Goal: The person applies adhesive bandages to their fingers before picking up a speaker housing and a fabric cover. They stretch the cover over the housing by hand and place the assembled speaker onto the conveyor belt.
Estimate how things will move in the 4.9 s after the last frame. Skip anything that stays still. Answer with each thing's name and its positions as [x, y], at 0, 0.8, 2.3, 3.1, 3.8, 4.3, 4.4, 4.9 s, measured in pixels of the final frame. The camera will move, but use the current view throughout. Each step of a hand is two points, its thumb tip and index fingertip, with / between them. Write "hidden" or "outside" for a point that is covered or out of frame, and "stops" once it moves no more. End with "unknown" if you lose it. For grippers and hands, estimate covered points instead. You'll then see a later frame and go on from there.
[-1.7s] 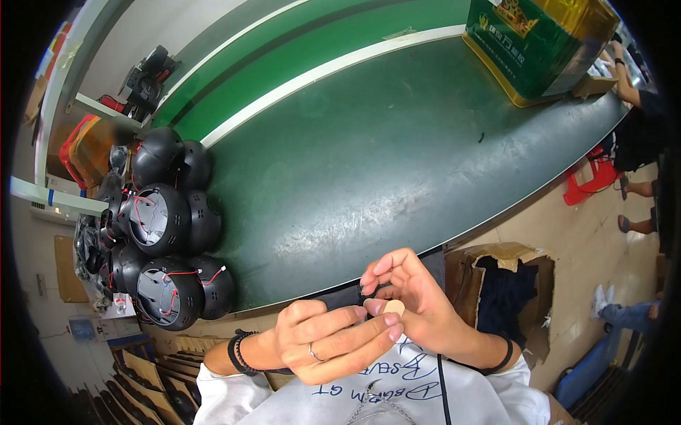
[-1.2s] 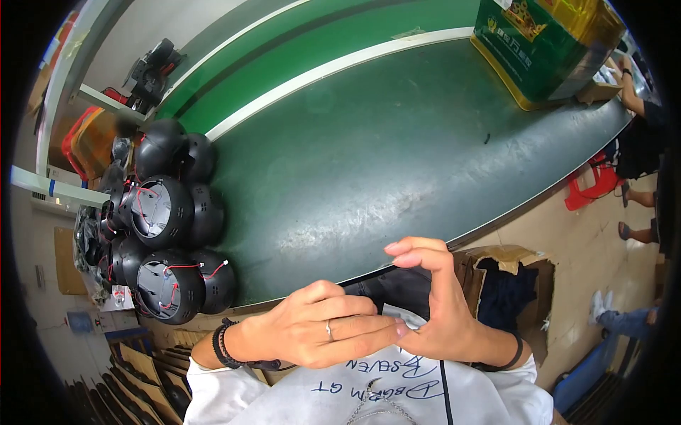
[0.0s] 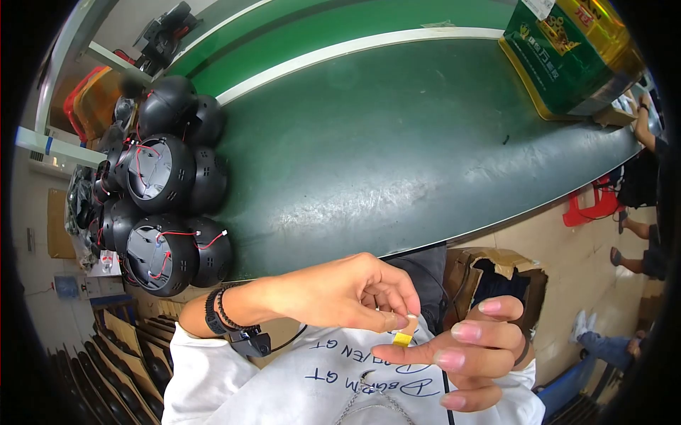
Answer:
black round speaker housing: [162, 255] [162, 255] [162, 255] [162, 255] [162, 255] [162, 255] [162, 255] [139, 270]
beige adhesive bandage: [404, 336] [421, 335] [431, 279] hidden hidden hidden hidden hidden
left hand: [402, 325]/[413, 317] [383, 349]/[401, 339] [399, 321]/[409, 301] [440, 280]/[436, 246] [442, 287]/[440, 240] [339, 299]/[316, 248] [231, 314]/[154, 288] [158, 289]/[112, 287]
right hand: [378, 353]/[439, 404] [406, 321]/[453, 313] [403, 268]/[469, 186] [428, 245]/[432, 201] [409, 260]/[492, 261] [437, 228]/[449, 208] [452, 211]/[439, 218] [397, 219]/[395, 233]

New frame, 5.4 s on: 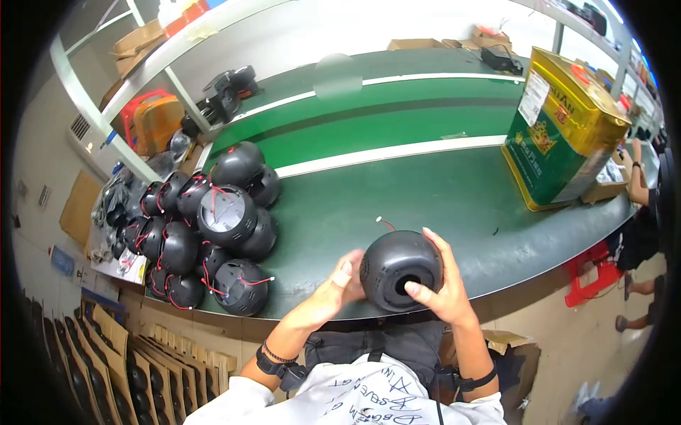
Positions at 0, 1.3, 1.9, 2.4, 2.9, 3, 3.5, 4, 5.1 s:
black round speaker housing: [401, 272] [377, 254] [380, 252] [374, 247] stops
bunch of navy fabric covers: hidden [478, 383] [512, 384] [509, 211] [482, 191] stops
navy fabric cover: hidden hidden hidden hidden [528, 178] [534, 181] [407, 299] [398, 297] [402, 336]
left hand: [350, 260]/[384, 260] [390, 282]/[358, 238] [388, 277]/[363, 235] [387, 283]/[344, 227] [384, 289]/[341, 226] [377, 295]/[336, 229] [418, 336]/[407, 271] [368, 307]/[375, 283] [357, 304]/[381, 308]
right hand: [407, 288]/[425, 231] [475, 363]/[499, 361] [513, 395]/[527, 389] [521, 224]/[531, 196] [527, 189]/[539, 169] [538, 179]/[552, 158] [446, 315]/[430, 263] [419, 316]/[425, 295] [453, 300]/[434, 307]

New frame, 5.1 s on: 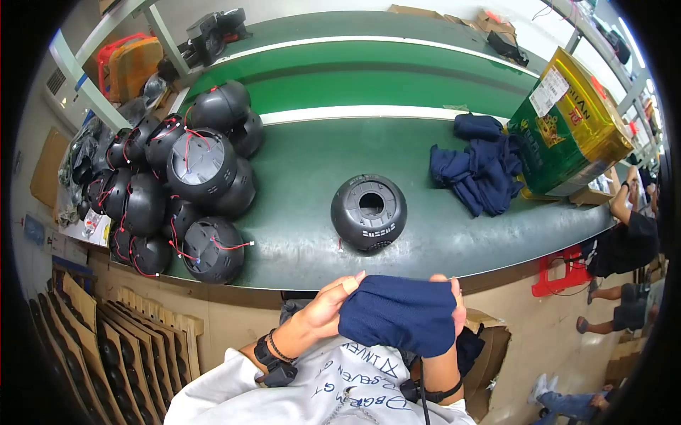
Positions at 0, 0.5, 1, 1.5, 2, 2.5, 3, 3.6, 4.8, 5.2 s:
black round speaker housing: [368, 212] [368, 212] [368, 212] [368, 212] [379, 229] [379, 263] [379, 263] [378, 263] [386, 221] [383, 216]
navy fabric cover: [399, 313] [421, 299] [389, 324] [403, 347] [412, 327] [377, 366] [374, 324] [369, 316] [384, 251] [386, 250]
left hand: [351, 276]/[376, 281] [379, 274]/[397, 266] [398, 294]/[391, 315] [370, 338]/[388, 326] [386, 272]/[371, 192] [359, 374]/[388, 350] [343, 334]/[351, 325] [353, 314]/[349, 299] [352, 221]/[347, 224] [354, 227]/[350, 230]
right hand: [454, 279]/[435, 285] [467, 308]/[438, 267] [424, 329]/[434, 258] [421, 351]/[434, 333] [427, 344]/[432, 335] [408, 388]/[396, 385] [400, 342]/[401, 334] [395, 313]/[404, 302] [422, 225]/[426, 240] [415, 227]/[423, 240]

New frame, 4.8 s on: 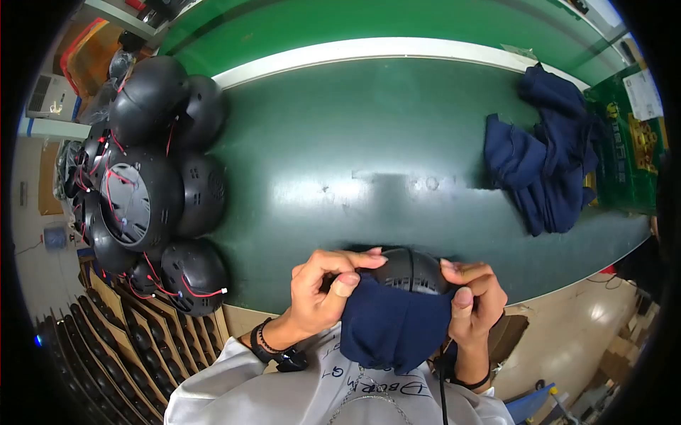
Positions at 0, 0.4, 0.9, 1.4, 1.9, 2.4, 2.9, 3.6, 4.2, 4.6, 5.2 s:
black round speaker housing: [404, 278] [402, 271] [401, 275] [401, 285] [405, 310] [409, 322] [407, 323] [402, 323] [401, 324] [401, 329] [395, 323]
navy fabric cover: [394, 326] [397, 325] [392, 321] [394, 335] [404, 312] [407, 330] [402, 338] [397, 339] [398, 339] [398, 346] [391, 337]
left hand: [352, 273]/[345, 270] [356, 277]/[350, 276] [355, 270]/[350, 269] [359, 296]/[355, 288] [364, 271]/[366, 257] [375, 361]/[379, 284] [357, 340]/[376, 279] [349, 323]/[376, 284] [382, 355]/[371, 300] [369, 347]/[362, 303] [354, 333]/[356, 293]
right hand: [459, 291]/[460, 295] [448, 280]/[456, 291] [445, 274]/[448, 284] [435, 314]/[450, 308] [446, 274]/[450, 268] [392, 363]/[455, 282] [456, 356]/[426, 268] [439, 365]/[421, 277] [380, 359]/[435, 298] [423, 378]/[460, 282] [408, 348]/[414, 280]

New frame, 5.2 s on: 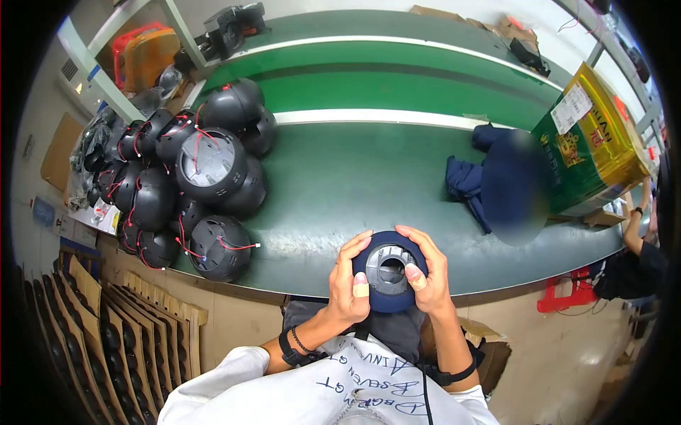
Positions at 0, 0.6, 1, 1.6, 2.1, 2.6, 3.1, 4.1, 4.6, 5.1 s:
black round speaker housing: [390, 271] [379, 351] [379, 327] [374, 356] [357, 323] [238, 195] [369, 55] [474, 40] stops
black round speaker housing: [220, 248] [220, 248] [220, 248] [220, 248] [220, 248] [220, 248] [223, 259] [392, 258] [391, 281] [391, 281]
navy fabric cover: [389, 273] [378, 355] [377, 331] [373, 358] [357, 327] [239, 202] [369, 59] [474, 45] stops
navy fabric cover: hidden hidden hidden hidden hidden hidden hidden [485, 168] [484, 221] [446, 276]
left hand: [362, 273]/[365, 240] [384, 321]/[368, 240] [382, 324]/[366, 237] [373, 324]/[360, 240] [345, 261]/[339, 236] [195, 281]/[157, 266] [248, 284]/[183, 247] [370, 308]/[380, 214] [465, 270]/[507, 215] [425, 280]/[440, 262]
right hand: [403, 268]/[402, 231] [403, 279]/[405, 234] [382, 319]/[410, 238] [387, 325]/[419, 240] [401, 290]/[430, 257] [430, 164]/[440, 168] [407, 58]/[421, 73] [482, 172]/[497, 168] [536, 202]/[518, 180] [471, 286]/[480, 249]

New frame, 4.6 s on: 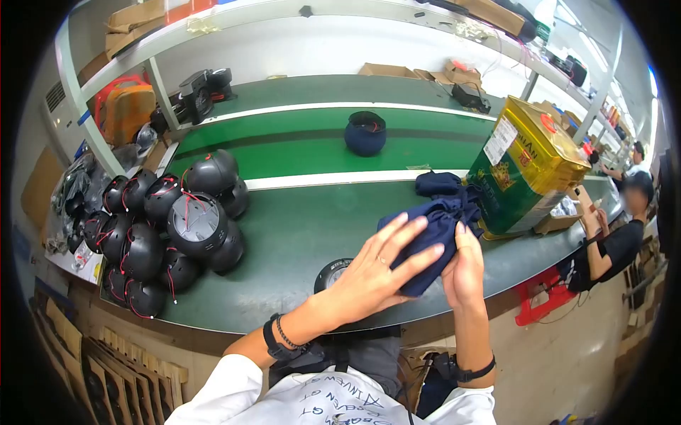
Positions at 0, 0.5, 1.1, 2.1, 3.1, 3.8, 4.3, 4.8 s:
black round speaker housing: [335, 278] [335, 278] [335, 278] [341, 279] [344, 304] [345, 287] [343, 248] [345, 240]
navy fabric cover: [419, 248] [397, 295] [373, 350] [356, 333] [344, 355] [349, 342] [348, 310] [350, 300]
left hand: [411, 287]/[431, 238] [379, 298]/[391, 285] [310, 291]/[356, 292] [331, 338]/[338, 335] [316, 364]/[319, 353] [330, 323]/[321, 317] [320, 292]/[318, 292] [322, 278]/[318, 284]
right hand: [463, 225]/[446, 212] [420, 300]/[422, 271] [424, 330]/[379, 330] [376, 343]/[378, 337] [374, 358]/[377, 353] [364, 333]/[387, 326] [379, 289]/[390, 301] [376, 279]/[381, 293]

